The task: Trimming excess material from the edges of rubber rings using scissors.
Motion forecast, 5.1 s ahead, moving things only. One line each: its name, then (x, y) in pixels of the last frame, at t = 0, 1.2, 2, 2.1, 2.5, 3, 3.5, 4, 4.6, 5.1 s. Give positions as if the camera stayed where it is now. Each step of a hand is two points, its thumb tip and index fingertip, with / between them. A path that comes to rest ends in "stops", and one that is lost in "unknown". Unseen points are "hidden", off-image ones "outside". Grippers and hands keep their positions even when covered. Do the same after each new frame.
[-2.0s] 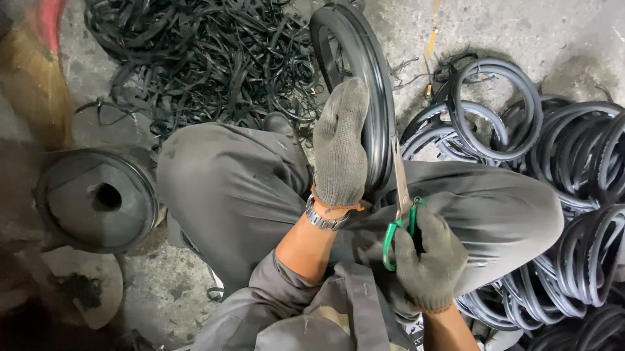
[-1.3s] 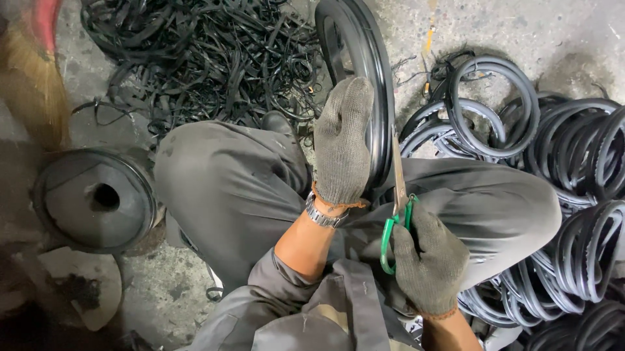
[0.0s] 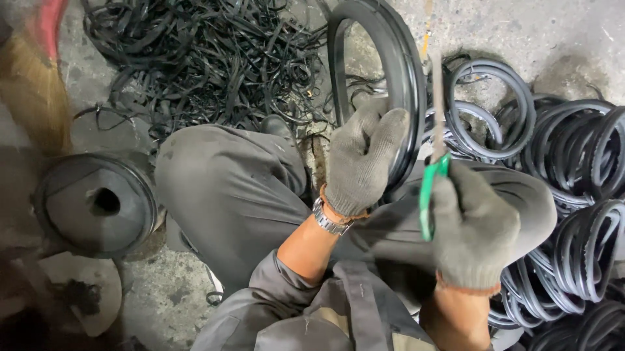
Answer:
black rubber ring: (378, 96) (364, 100) (362, 93) (364, 93) (365, 94) (377, 97) (372, 105) (368, 94) stops
green-handled scissors: (436, 156) (398, 203) (395, 200) (397, 199) (401, 193) (425, 157) (416, 196) (398, 205) (394, 202) (401, 188)
left hand: (396, 115)/(400, 112) (360, 92)/(366, 80) (364, 94)/(365, 78) (366, 95)/(366, 77) (368, 97)/(368, 79) (386, 112)/(394, 108) (371, 99)/(382, 92) (362, 88)/(367, 75) (360, 91)/(362, 76) (371, 94)/(374, 79)
right hand: (434, 178)/(443, 159) (397, 226)/(406, 212) (393, 224)/(404, 202) (395, 224)/(404, 201) (399, 218)/(409, 196) (422, 182)/(426, 165) (419, 215)/(418, 196) (400, 228)/(408, 216) (393, 228)/(401, 209) (400, 211)/(407, 191)

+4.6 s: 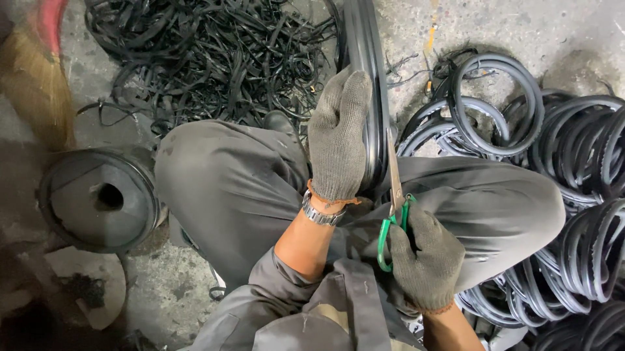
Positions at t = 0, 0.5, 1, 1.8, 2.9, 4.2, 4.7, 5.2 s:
black rubber ring: (365, 90) (370, 91) (393, 100) (356, 117) (451, 189) (294, 96) (331, 72) (406, 102)
green-handled scissors: (396, 199) (404, 185) (467, 148) (462, 140) (549, 224) (387, 112) (455, 104) (490, 111)
left hand: (361, 86)/(363, 70) (372, 89)/(375, 73) (400, 122)/(409, 122) (242, 128)/(293, 127) (328, 125)/(341, 148) (258, 70)/(283, 59) (402, 129)/(381, 124) (431, 150)/(424, 123)
right hand: (395, 226)/(404, 206) (403, 209)/(410, 188) (459, 169)/(443, 158) (426, 152)/(435, 149) (534, 200)/(531, 201) (376, 124)/(390, 115) (448, 124)/(438, 114) (470, 127)/(460, 118)

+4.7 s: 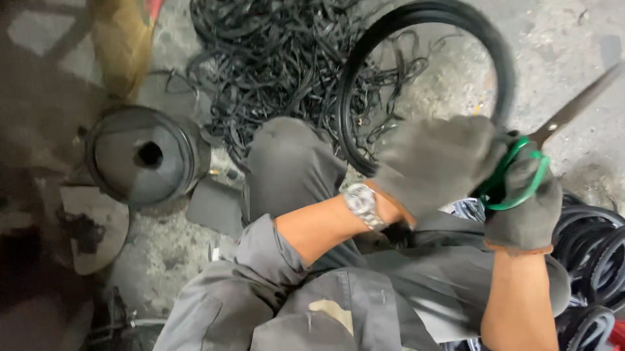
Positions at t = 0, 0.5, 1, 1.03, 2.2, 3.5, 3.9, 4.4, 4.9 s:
black rubber ring: (426, 93) (494, 127) (389, 142) (383, 141) (324, 127) (322, 129) (321, 126) (318, 117) (323, 119)
green-handled scissors: (537, 138) (578, 146) (479, 169) (476, 173) (399, 210) (397, 205) (398, 205) (399, 206) (404, 204)
left hand: (501, 143)/(477, 138) (519, 170)/(516, 145) (373, 93)/(405, 106) (364, 96)/(395, 106) (260, 98)/(314, 97) (265, 100)/(321, 100) (267, 98)/(323, 98) (281, 112)/(312, 99) (300, 122)/(343, 115)
right hand: (529, 155)/(516, 147) (557, 157)/(541, 151) (468, 183)/(482, 172) (467, 188)/(477, 176) (401, 234)/(422, 202) (396, 229)/(418, 194) (394, 227)/(419, 202) (395, 227)/(423, 204) (398, 224)/(426, 203)

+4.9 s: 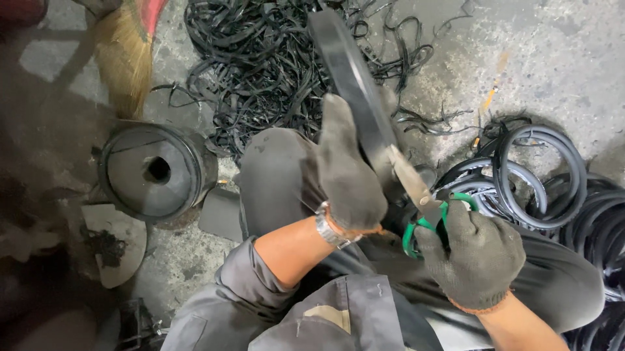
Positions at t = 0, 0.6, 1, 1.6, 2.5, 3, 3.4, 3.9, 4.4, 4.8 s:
black rubber ring: (357, 105) (362, 112) (354, 112) (352, 104) (345, 100) (341, 106) (354, 108) (347, 108) (337, 108) (344, 108)
green-handled scissors: (426, 202) (432, 195) (414, 196) (417, 198) (422, 202) (412, 206) (422, 200) (432, 201) (415, 205) (420, 202)
left hand: (333, 107)/(379, 102) (328, 93)/(367, 94) (322, 96)/(369, 101) (323, 101)/(347, 89) (309, 74)/(356, 67) (293, 75)/(355, 69) (325, 92)/(374, 84) (306, 78)/(363, 70) (294, 81)/(351, 72) (316, 94)/(353, 79)
right hand: (418, 222)/(450, 202) (426, 229)/(448, 196) (405, 228)/(436, 194) (409, 224)/(441, 202) (417, 230)/(438, 202) (408, 230)/(437, 210) (414, 224)/(448, 205) (433, 225)/(448, 198) (409, 228)/(443, 217) (411, 226)/(445, 206)

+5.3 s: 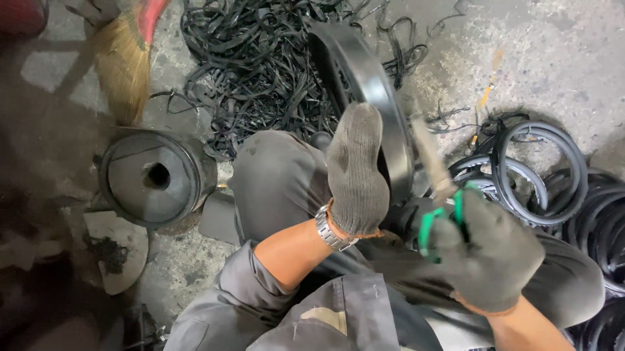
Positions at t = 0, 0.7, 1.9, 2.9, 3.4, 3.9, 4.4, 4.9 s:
black rubber ring: (363, 112) (343, 113) (390, 110) (362, 112) (337, 110) (336, 108) (348, 106) (372, 108)
green-handled scissors: (442, 189) (412, 200) (473, 178) (440, 184) (408, 200) (410, 201) (418, 199) (474, 181)
left hand: (358, 113)/(386, 113) (315, 106)/(331, 84) (393, 128)/(413, 123) (332, 76)/(379, 84) (292, 74)/(349, 72) (297, 87)/(347, 80) (327, 103)/(369, 100) (357, 115)/(370, 95)
right hand: (443, 211)/(463, 191) (407, 231)/(434, 209) (467, 204)/(475, 185) (438, 217)/(452, 191) (405, 228)/(433, 205) (403, 225)/(434, 211) (411, 224)/(445, 207) (474, 203)/(477, 182)

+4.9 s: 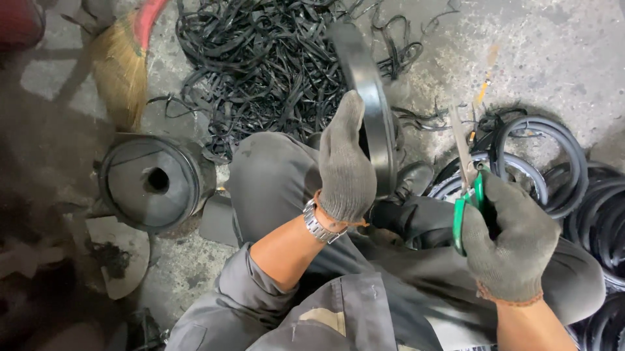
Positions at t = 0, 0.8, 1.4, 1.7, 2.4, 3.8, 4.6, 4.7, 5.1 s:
black rubber ring: (365, 109) (359, 98) (324, 101) (327, 103) (326, 101) (336, 106) (327, 104) (328, 100) (364, 108)
green-handled scissors: (469, 180) (439, 196) (405, 203) (406, 199) (406, 199) (421, 200) (407, 200) (408, 200) (456, 175)
left hand: (351, 117)/(363, 96) (335, 80)/(364, 66) (267, 73)/(320, 62) (274, 74)/(325, 64) (284, 76)/(329, 61) (294, 79)/(338, 74) (293, 96)/(329, 78) (296, 100)/(329, 81) (345, 100)/(372, 96)
right hand: (469, 202)/(472, 181) (445, 228)/(453, 205) (408, 233)/(423, 202) (406, 226)/(433, 198) (404, 223)/(432, 207) (423, 224)/(440, 193) (400, 224)/(433, 212) (402, 224)/(434, 210) (454, 200)/(459, 178)

